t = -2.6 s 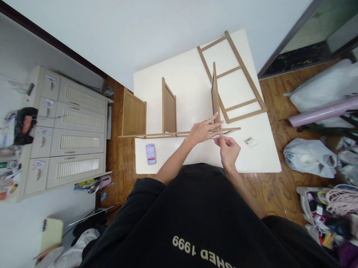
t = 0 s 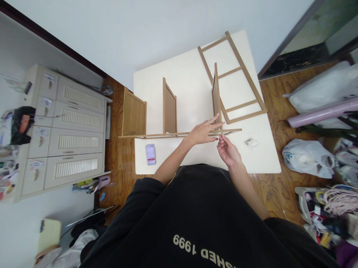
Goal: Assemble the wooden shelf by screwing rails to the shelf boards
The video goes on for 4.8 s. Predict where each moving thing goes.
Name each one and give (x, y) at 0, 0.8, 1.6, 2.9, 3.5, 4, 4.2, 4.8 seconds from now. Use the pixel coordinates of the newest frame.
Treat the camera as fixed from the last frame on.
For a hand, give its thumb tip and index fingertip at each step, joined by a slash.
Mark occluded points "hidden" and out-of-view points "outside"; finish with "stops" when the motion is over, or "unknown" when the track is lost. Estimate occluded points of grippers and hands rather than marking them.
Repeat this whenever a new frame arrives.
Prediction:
left hand: (216, 137)/(225, 122) (221, 137)/(222, 136) (223, 131)/(227, 108) (220, 132)/(227, 110) stops

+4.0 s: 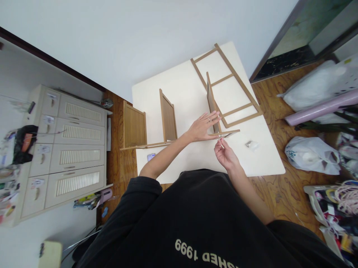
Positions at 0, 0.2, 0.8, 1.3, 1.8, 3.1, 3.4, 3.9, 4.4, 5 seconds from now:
right hand: (220, 136)/(221, 139) (221, 138)/(222, 139) (217, 138)/(221, 140) (218, 137)/(221, 142) (221, 134)/(222, 140) (221, 135)/(212, 142) (222, 138)/(219, 141) (222, 135)/(214, 142) (220, 138)/(223, 142) (233, 134)/(223, 141)

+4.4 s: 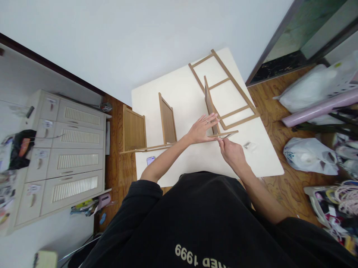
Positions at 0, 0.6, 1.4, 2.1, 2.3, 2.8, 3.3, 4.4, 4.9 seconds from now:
right hand: (219, 139)/(222, 144) (231, 135)/(222, 143) (220, 141)/(218, 142) (219, 139)/(219, 144) (220, 137)/(217, 146) (219, 139)/(213, 144) (222, 139)/(211, 145) (219, 142)/(214, 145) (221, 139)/(222, 143)

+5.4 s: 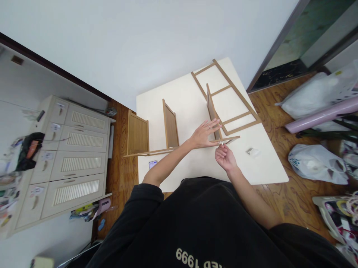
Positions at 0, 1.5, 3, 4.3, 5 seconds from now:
right hand: (222, 142)/(224, 148) (222, 143)/(215, 152) (223, 142)/(220, 151) (227, 141)/(220, 147) (223, 144)/(224, 148)

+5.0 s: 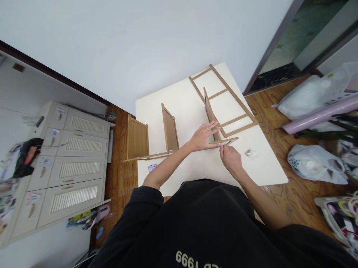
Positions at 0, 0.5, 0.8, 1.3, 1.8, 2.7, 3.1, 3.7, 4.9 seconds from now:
right hand: (222, 146)/(223, 150) (221, 145)/(222, 150) (222, 144)/(218, 153) (221, 145)/(214, 153) (225, 145)/(214, 153) (229, 140)/(222, 145) (224, 144)/(225, 149) (222, 142)/(224, 148) (221, 146)/(223, 151)

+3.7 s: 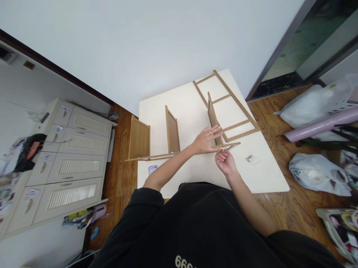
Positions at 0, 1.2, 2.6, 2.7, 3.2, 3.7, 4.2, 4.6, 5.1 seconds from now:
right hand: (223, 146)/(225, 152) (222, 150)/(224, 156) (219, 135)/(219, 135) unknown

